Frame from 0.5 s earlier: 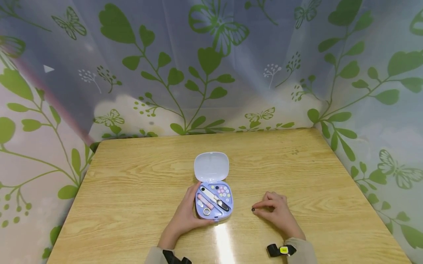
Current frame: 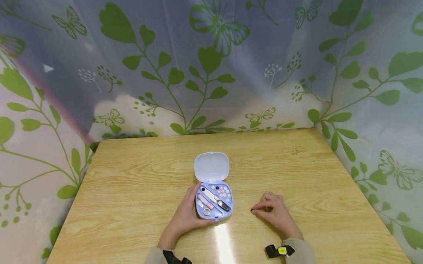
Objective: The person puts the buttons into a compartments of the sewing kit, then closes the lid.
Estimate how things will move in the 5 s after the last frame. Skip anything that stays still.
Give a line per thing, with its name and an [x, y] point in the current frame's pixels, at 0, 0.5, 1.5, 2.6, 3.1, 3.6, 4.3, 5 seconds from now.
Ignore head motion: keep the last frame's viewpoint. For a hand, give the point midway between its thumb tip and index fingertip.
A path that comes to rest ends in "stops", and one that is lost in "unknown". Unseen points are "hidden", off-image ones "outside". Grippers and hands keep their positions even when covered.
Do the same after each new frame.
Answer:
small black button: [252, 210] [251, 209] [236, 193] [216, 190] stops
right hand: [251, 207] [249, 205] [235, 191] [216, 188] [215, 188] [221, 179] [233, 159] [229, 159]

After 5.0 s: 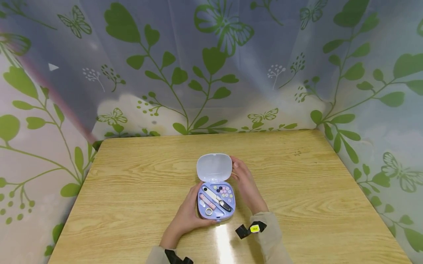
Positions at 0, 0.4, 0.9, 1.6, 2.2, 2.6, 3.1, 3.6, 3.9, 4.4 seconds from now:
right hand: [231, 159] [231, 162] [229, 170] [229, 186] [229, 193] [229, 193] [229, 193] [229, 192] stops

